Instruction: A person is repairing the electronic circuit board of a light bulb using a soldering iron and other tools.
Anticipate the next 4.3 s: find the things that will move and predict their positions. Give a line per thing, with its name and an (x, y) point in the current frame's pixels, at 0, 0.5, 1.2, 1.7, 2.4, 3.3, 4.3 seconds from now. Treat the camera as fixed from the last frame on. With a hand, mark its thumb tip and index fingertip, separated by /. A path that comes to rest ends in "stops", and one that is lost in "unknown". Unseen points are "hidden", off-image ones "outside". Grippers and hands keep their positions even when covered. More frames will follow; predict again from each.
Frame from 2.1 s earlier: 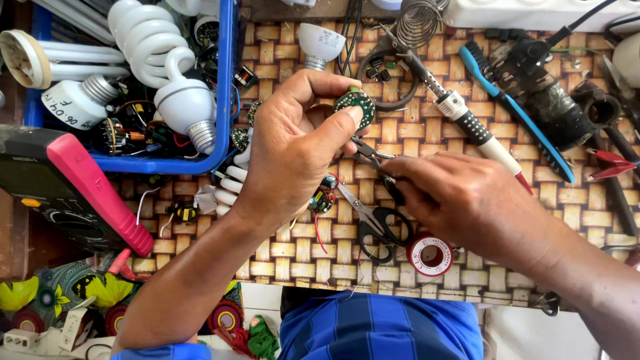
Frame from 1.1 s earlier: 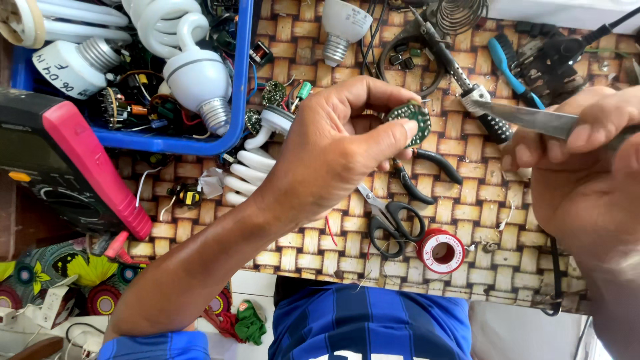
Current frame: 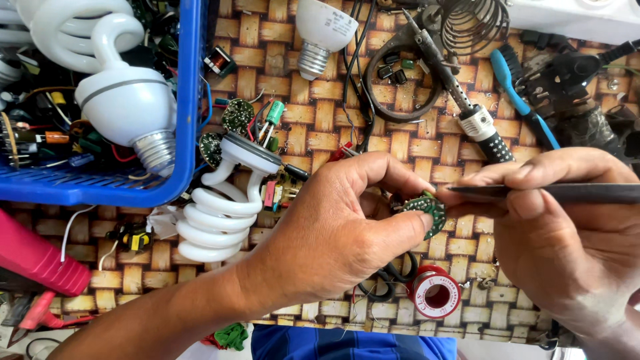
round green circuit board: (424, 214) (426, 220) (431, 223) (432, 227) (421, 229) (411, 173) (445, 112)
knife with wooden handle: (570, 192) (571, 198) (586, 200) (591, 208) (580, 202) outside outside
left hand: (426, 218)/(432, 203) (431, 225)/(434, 210) (426, 237)/(445, 205) (431, 242)/(451, 208) (427, 237)/(434, 218) (419, 172)/(423, 156) (453, 113)/(446, 106)
right hand: (530, 201)/(520, 178) (505, 204)/(518, 192) (514, 212)/(528, 200) (518, 216)/(530, 205) (497, 211)/(513, 206) (496, 165)/(500, 163) (534, 82)/(544, 91)

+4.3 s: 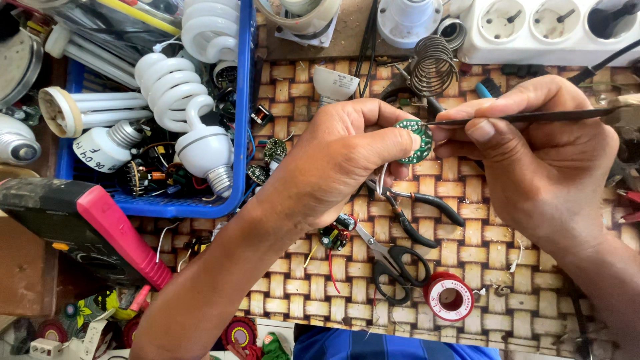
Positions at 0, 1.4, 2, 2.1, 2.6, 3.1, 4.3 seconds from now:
round green circuit board: (414, 140) (412, 150) (408, 154) (407, 154) (408, 150) (408, 152) (404, 154)
knife with wooden handle: (570, 115) (557, 146) (555, 171) (553, 177) (573, 145) (577, 151) (568, 186)
left hand: (418, 141)/(416, 136) (414, 150)/(419, 143) (411, 152)/(412, 145) (411, 152)/(412, 145) (415, 154)/(419, 144) (414, 154)/(417, 145) (410, 158)/(412, 146)
right hand: (475, 114)/(488, 119) (480, 133)/(488, 153) (465, 151)/(484, 167) (470, 154)/(479, 170) (475, 144)/(489, 137) (470, 151)/(488, 141) (461, 165)/(471, 161)

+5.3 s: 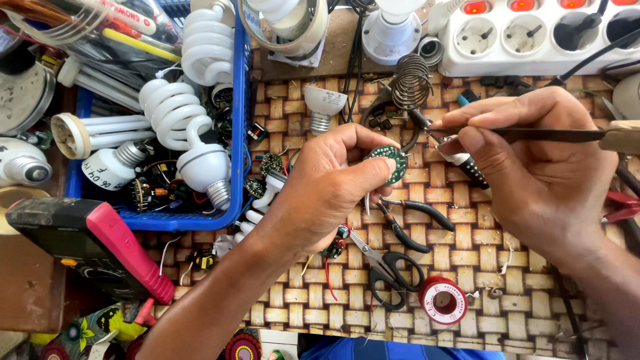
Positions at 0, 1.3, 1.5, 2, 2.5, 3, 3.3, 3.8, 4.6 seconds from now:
round green circuit board: (388, 164) (394, 174) (393, 174) (393, 173) (387, 170) (359, 140) (327, 123) (387, 184) (374, 243)
knife with wooden handle: (570, 135) (551, 156) (548, 160) (541, 172) (534, 212) (614, 161) (395, 152) (373, 211) (373, 211)
left hand: (394, 163)/(398, 152) (401, 171)/(409, 162) (402, 172)/(410, 165) (398, 174)/(405, 168) (390, 168)/(397, 164) (361, 141)/(368, 127) (332, 128)/(336, 112) (390, 198)/(392, 181) (369, 253)/(385, 239)
right hand: (471, 131)/(487, 127) (460, 165)/(469, 162) (456, 170)/(464, 167) (455, 173)/(458, 174) (447, 168)/(445, 190) (489, 146)/(513, 141) (432, 207)/(439, 183) (410, 295)/(402, 288) (394, 295)/(393, 307)

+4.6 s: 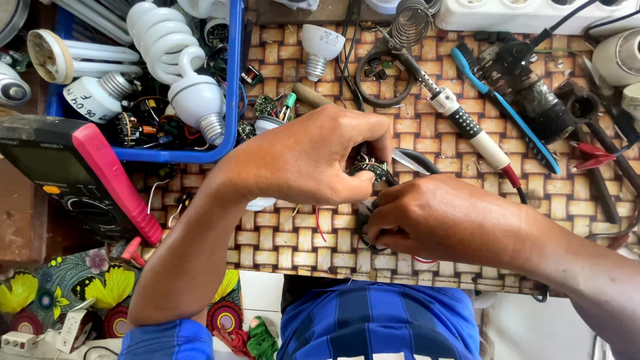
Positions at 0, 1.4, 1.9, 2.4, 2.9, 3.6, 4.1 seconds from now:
round green circuit board: (369, 169) (369, 80) (377, 85) (394, 88) (398, 91) (403, 97) (403, 101)
left hand: (363, 178)/(379, 167) (374, 81)/(377, 67) (381, 86)/(382, 69) (398, 97)/(396, 70) (403, 103)/(396, 75) (406, 109)/(401, 81) (415, 114)/(404, 86)
right hand: (382, 232)/(380, 244) (398, 131)/(399, 129) (390, 138)/(394, 135) (404, 123)/(398, 138) (402, 125)/(411, 128) (396, 137)/(406, 138) (395, 143)/(411, 142)

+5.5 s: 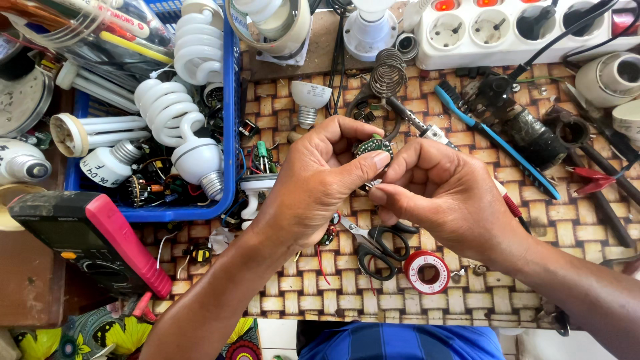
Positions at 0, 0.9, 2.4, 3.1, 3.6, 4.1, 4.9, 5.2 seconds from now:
round green circuit board: (373, 151) (361, 150) (333, 125) (339, 133) stops
soldering iron: (435, 137) (435, 137) (472, 139) (480, 143) stops
left hand: (381, 157)/(374, 135) (372, 160)/(368, 144) (344, 133)/(339, 121) (348, 140)/(345, 128) (347, 139)/(343, 128) (347, 140)/(343, 130) stops
right hand: (377, 197)/(393, 186) (461, 130)/(473, 127) (458, 159)/(494, 133) (469, 161)/(502, 132) (468, 162)/(502, 136) (466, 166)/(499, 138) (469, 168)/(501, 140) (467, 174)/(502, 138)

